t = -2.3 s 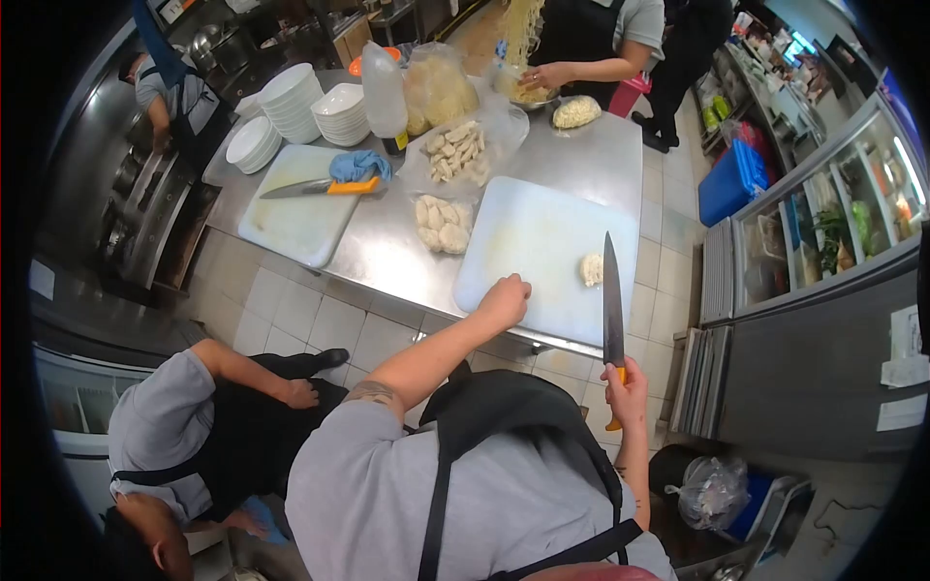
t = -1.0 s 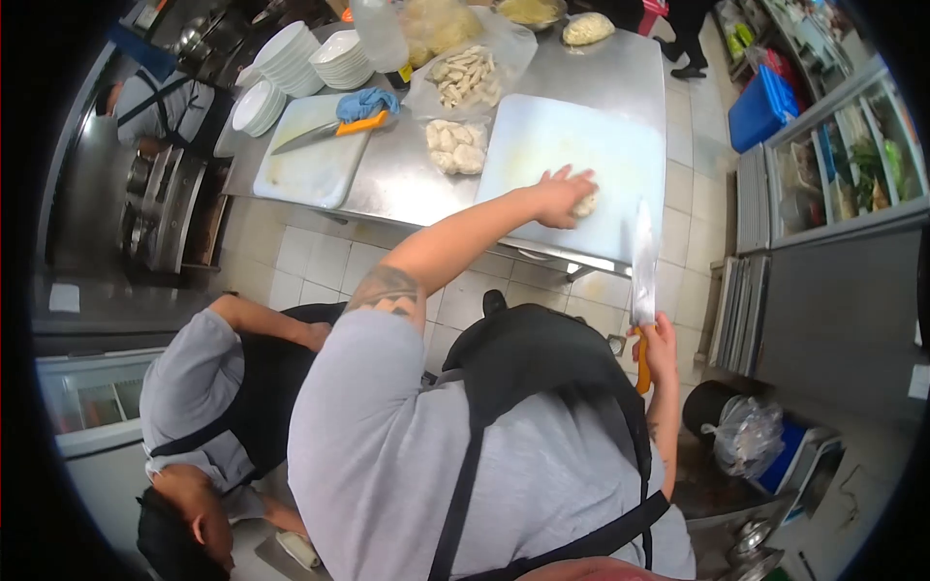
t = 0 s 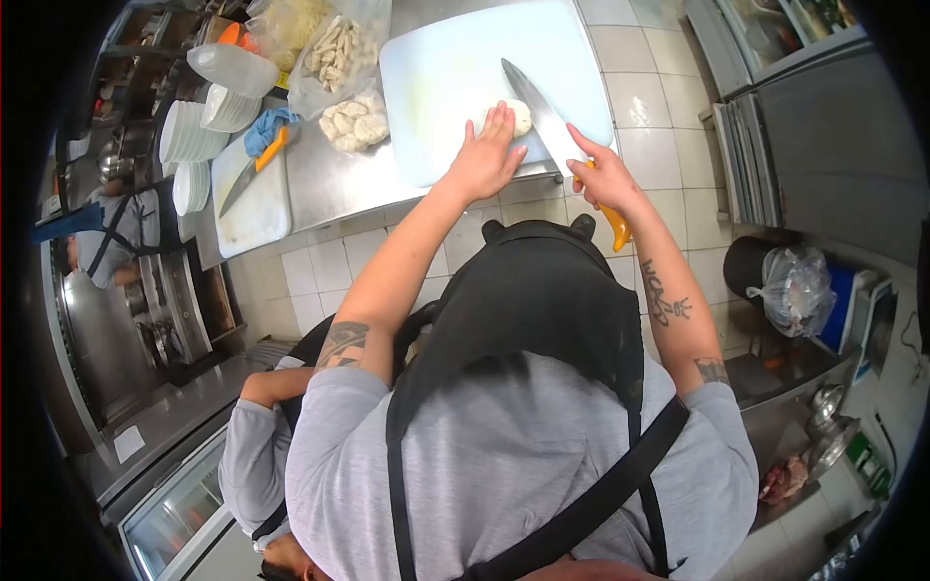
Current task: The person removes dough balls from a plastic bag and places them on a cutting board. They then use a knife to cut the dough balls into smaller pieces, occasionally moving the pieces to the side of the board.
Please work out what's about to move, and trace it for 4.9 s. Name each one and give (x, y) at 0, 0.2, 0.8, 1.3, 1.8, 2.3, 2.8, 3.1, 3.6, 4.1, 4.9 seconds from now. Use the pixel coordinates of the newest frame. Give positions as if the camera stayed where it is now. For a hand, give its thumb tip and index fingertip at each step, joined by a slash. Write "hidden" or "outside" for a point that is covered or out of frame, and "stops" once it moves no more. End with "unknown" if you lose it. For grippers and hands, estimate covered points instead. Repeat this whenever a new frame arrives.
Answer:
large knife with orange handle: (564, 150) (547, 132) (542, 144) (555, 167) (518, 154) (522, 159) (577, 147) (543, 141) (536, 147) (539, 149) (530, 148)
pale dough ball: (514, 119) (513, 118) (516, 120) (519, 134) (497, 145) (498, 147) (499, 113) (499, 117) (500, 118) (496, 122) (495, 126)
left hand: (522, 150)/(506, 111) (522, 151)/(508, 111) (521, 156)/(507, 114) (516, 166)/(512, 121) (486, 148)/(503, 137) (480, 147)/(499, 134) (495, 107)/(489, 88) (492, 114)/(481, 101) (492, 122)/(494, 106) (491, 123)/(487, 110) (485, 123)/(486, 110)
right hand: (570, 164)/(568, 128) (547, 138)/(546, 105) (543, 160)/(544, 126) (566, 180)/(557, 142) (553, 177)/(555, 170) (552, 183)/(553, 174) (591, 170)/(591, 150) (571, 178)/(558, 139) (577, 203)/(547, 148) stops

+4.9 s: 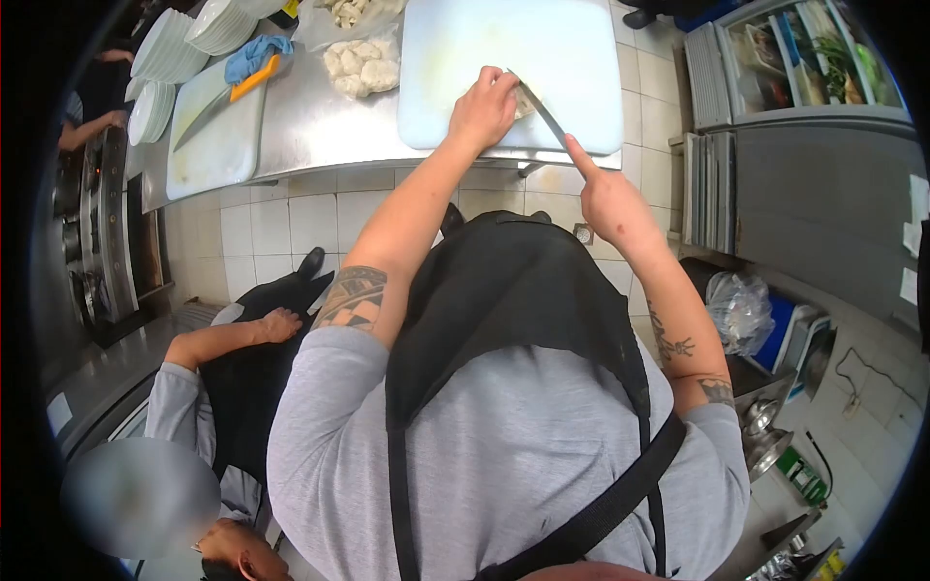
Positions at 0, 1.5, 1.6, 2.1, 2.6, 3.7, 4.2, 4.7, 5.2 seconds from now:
large knife with orange handle: (558, 132) (561, 150) (567, 147) (546, 135) (547, 145) (554, 137) (514, 103) (611, 115) (578, 102)
pale dough ball: (520, 103) (530, 100) (531, 96) (530, 93) (528, 90) (549, 86) (469, 64) (413, 23) outside
left hand: (511, 97)/(516, 85) (507, 96)/(506, 88) (507, 97)/(505, 89) (498, 103)/(503, 94) (500, 106)/(506, 96) (564, 87)/(551, 69) (442, 55)/(450, 45) (372, 20)/(395, 1) outside
right hand: (596, 191)/(571, 138) (578, 174)/(564, 129) (583, 168)/(570, 125) (583, 185)/(560, 137) (575, 178)/(554, 130) (549, 162)/(555, 153) (523, 145)/(519, 103) (605, 137)/(606, 102) (583, 151)/(590, 128)

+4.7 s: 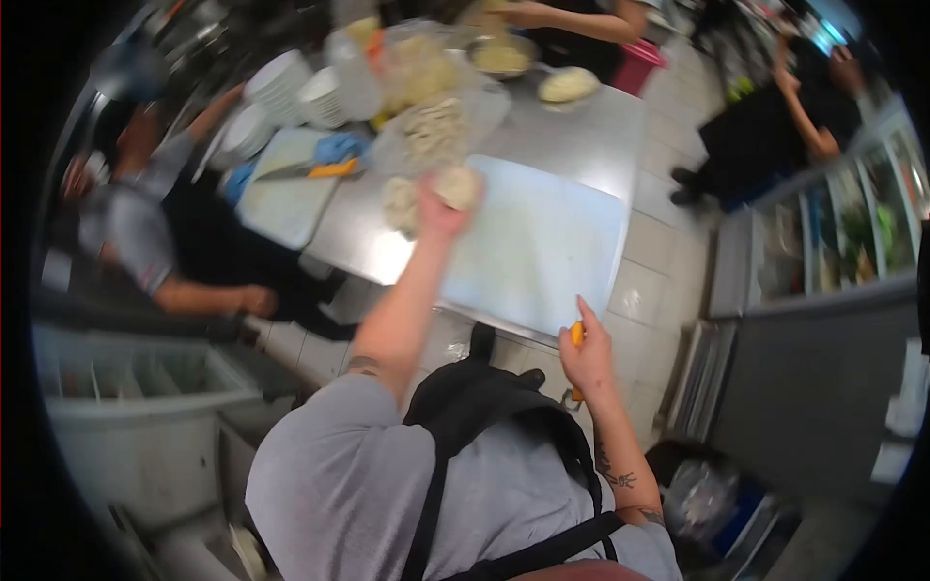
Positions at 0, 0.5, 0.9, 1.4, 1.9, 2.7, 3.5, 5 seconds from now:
large knife with orange handle: (577, 314) (562, 294) (561, 286) (549, 255) (561, 246) (555, 245) (561, 250) (571, 288)
pale dough ball: (456, 187) (444, 125) (449, 116) hidden hidden hidden hidden hidden
small plastic bag of dough balls: (403, 205) (403, 205) (403, 205) (422, 207) (409, 225) (403, 240) (475, 234) (496, 252)
left hand: (427, 173)/(448, 163) (452, 140)/(451, 121) (449, 142)/(451, 114) (426, 210)/(399, 175) (412, 208)/(387, 205) (391, 218)/(395, 214) (448, 202)/(462, 214) (499, 211)/(506, 210)
right hand: (565, 332)/(578, 301) (550, 337)/(564, 318) (555, 316)/(568, 299) (567, 296)/(564, 273) (574, 292)/(574, 265) (570, 288)/(570, 263) (579, 304)/(582, 276) (581, 328)/(581, 305)

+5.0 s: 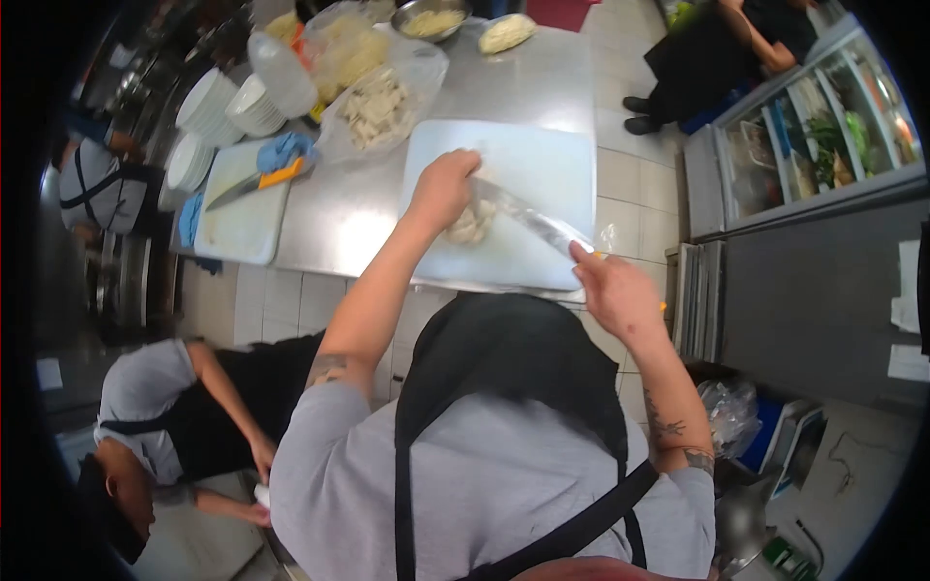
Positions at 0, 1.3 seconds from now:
large knife with orange handle: (559, 237) (527, 230)
left hand: (464, 173)/(471, 170) (430, 151)/(431, 151)
right hand: (579, 276)/(573, 252) (545, 263)/(541, 241)

